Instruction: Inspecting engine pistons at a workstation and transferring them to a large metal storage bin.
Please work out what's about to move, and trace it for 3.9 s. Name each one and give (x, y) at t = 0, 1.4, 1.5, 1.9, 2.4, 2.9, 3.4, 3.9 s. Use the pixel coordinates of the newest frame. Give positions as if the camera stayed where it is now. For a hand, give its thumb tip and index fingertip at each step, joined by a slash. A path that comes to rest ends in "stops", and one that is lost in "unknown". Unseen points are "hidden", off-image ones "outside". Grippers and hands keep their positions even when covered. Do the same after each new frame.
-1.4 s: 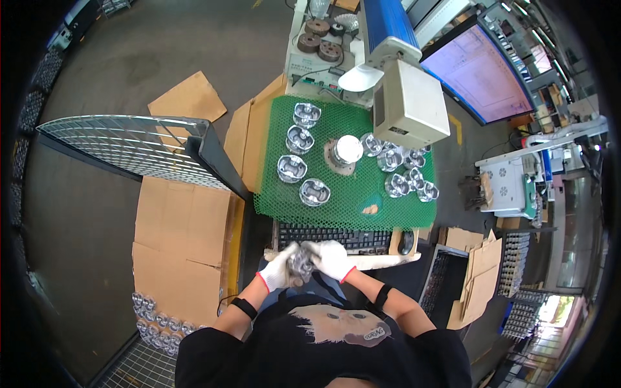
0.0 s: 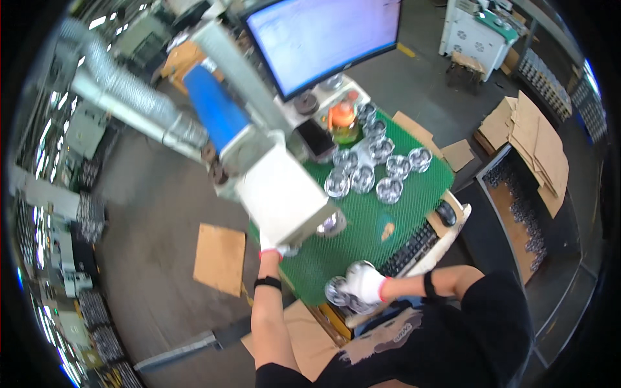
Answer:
pair of silver pistons: hidden outside outside (363, 377) (347, 373) stops
bunch of three silver pistons: (353, 289) (374, 370) (361, 374) (320, 380) (317, 376) (286, 377) stops
left hand: (279, 229)/(276, 220) outside outside (373, 368)/(368, 368) (352, 366)/(352, 365) (388, 376)/(378, 376) (431, 372)/(427, 373) (427, 378)/(420, 377)
right hand: (355, 294)/(352, 289) (378, 362)/(372, 360) (364, 368)/(360, 365) (323, 375)/(319, 374) (321, 369)/(321, 370) (297, 375)/(297, 374) (334, 374)/(328, 374) (471, 309)/(472, 303)

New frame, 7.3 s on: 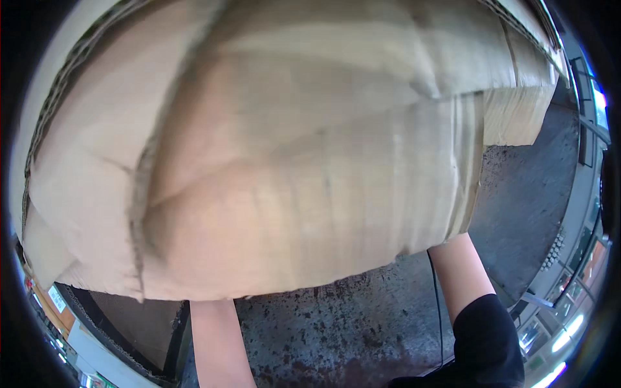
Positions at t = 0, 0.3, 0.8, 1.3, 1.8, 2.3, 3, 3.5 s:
bunch of three silver pistons: hidden hidden (290, 224) outside outside outside hidden hidden
pair of silver pistons: hidden hidden (376, 179) (466, 281) outside outside outside outside
left hand: (215, 183)/(203, 181) (220, 175)/(205, 165) (306, 233)/(287, 206) outside outside outside outside outside
right hand: (363, 153)/(372, 147) (351, 145)/(360, 141) (377, 180)/(384, 175) (465, 279)/(466, 269) outside outside outside outside

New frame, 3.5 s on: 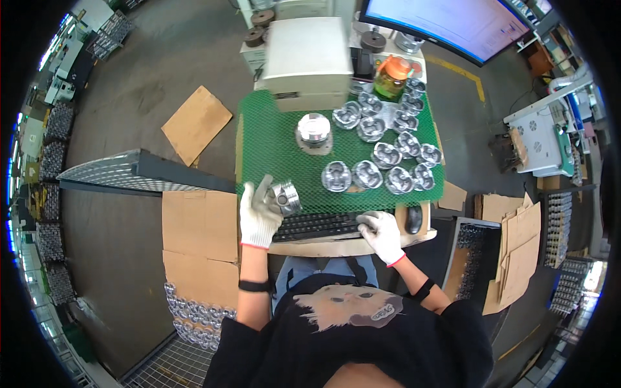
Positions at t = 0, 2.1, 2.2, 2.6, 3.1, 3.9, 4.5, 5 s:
silver piston: (313, 129) (238, 249) (240, 240) (234, 240) (242, 224) (211, 222) (245, 227) (264, 106)
silver piston: (284, 198) (314, 134) (311, 136) (307, 135) (308, 129) stops
left hand: (249, 182)/(270, 179) (249, 251)/(237, 240) (252, 245)/(241, 232) (246, 246)/(238, 233) (254, 230)/(240, 211) (247, 227)/(203, 187) (243, 236)/(245, 228) (234, 253)/(238, 249)
right hand: (361, 229)/(360, 222) (328, 129)/(317, 120) (317, 139)/(314, 126) (305, 136)/(306, 128) (304, 141)/(312, 120) (293, 233)/(296, 218) (258, 224)/(256, 219) (269, 120)/(268, 117)

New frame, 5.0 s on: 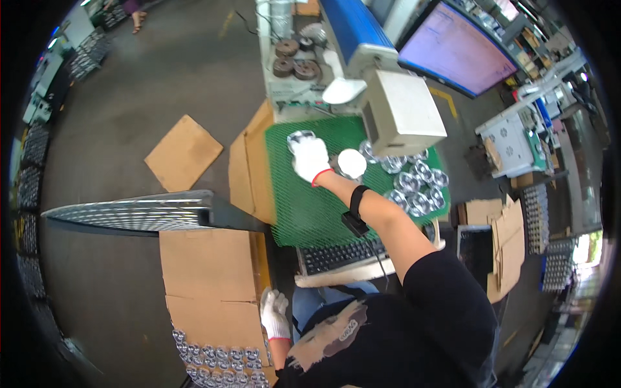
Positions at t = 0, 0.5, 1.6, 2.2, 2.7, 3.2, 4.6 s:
silver piston: (350, 165) (350, 165) (350, 165) (318, 226) (293, 270) (280, 295) (310, 270)
silver piston: (369, 207) (369, 206) (346, 252) (393, 202) (338, 169) (338, 164) (348, 164)
left hand: (268, 294)/(267, 288) (292, 254)/(288, 246) (349, 269)/(328, 246) (343, 184)/(334, 168) (303, 284)/(278, 264) (293, 305)/(269, 290) (286, 265)/(309, 266)
right hand: (296, 156)/(294, 153) (360, 212)/(367, 211) (343, 267)/(332, 227) (398, 201)/(385, 192) (347, 159)/(339, 158) (336, 167)/(335, 152) (319, 263)/(312, 248)

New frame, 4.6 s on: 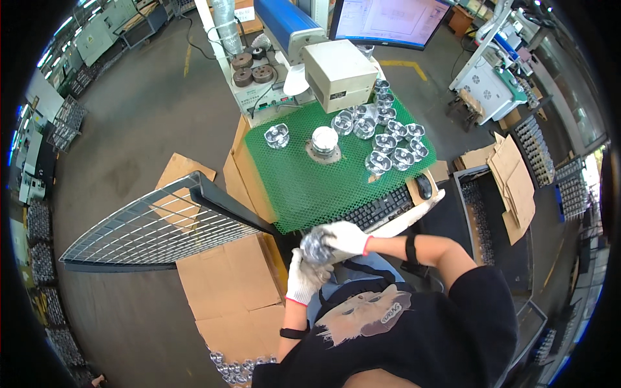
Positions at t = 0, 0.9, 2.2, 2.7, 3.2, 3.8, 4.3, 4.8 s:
silver piston: (316, 246) (286, 157) stops
silver piston: (324, 141) (324, 141) (324, 141) (320, 150) (316, 161) (289, 280) (298, 242) (309, 231)
silver piston: (378, 163) (378, 163) (289, 222) (394, 224) (360, 189) (321, 152) (326, 142) (326, 142)
left hand: (294, 249)/(317, 247) (286, 241)/(291, 241) (307, 233)/(276, 221) (325, 178)/(302, 160) (327, 179)/(303, 159) (303, 286)/(281, 281) (310, 254)/(280, 232) (321, 244)/(290, 216)
right hand: (325, 240)/(315, 228) (361, 227)/(358, 223) (316, 212)/(301, 206) (399, 204)/(384, 212) (341, 165)/(343, 148) (325, 138)/(314, 139) (329, 170)/(332, 151) (346, 225)/(344, 205)

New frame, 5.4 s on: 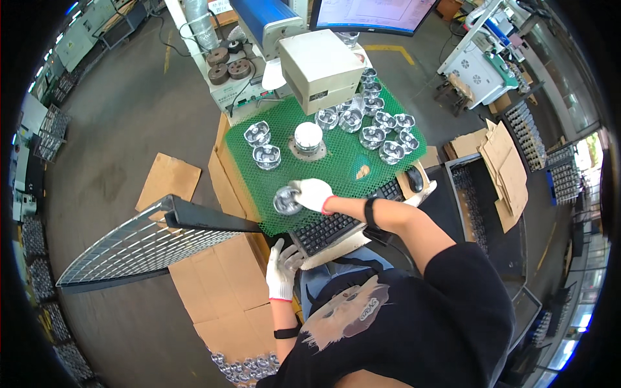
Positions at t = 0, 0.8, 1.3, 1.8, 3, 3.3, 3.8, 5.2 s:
silver piston: (287, 200) (272, 183) stops
silver piston: (308, 137) (308, 137) (308, 137) (308, 137) (286, 214) (281, 234) (283, 286) (316, 249)
silver piston: (391, 152) (388, 156) (306, 230) (270, 228) (294, 162) (298, 150) (299, 143) (307, 136)
left hand: (269, 248)/(281, 242) (298, 223)/(300, 221) (307, 253)/(300, 242) (287, 239)/(264, 224) (313, 164)/(297, 150) (299, 242)/(270, 225) (298, 291)/(270, 282) (291, 243)/(315, 245)
right hand: (295, 198)/(290, 188) (385, 166)/(384, 161) (314, 207)/(302, 218) (295, 216)/(289, 221) (336, 163)/(335, 148) (312, 132)/(300, 134) (292, 153)/(289, 140) (323, 240)/(314, 230)

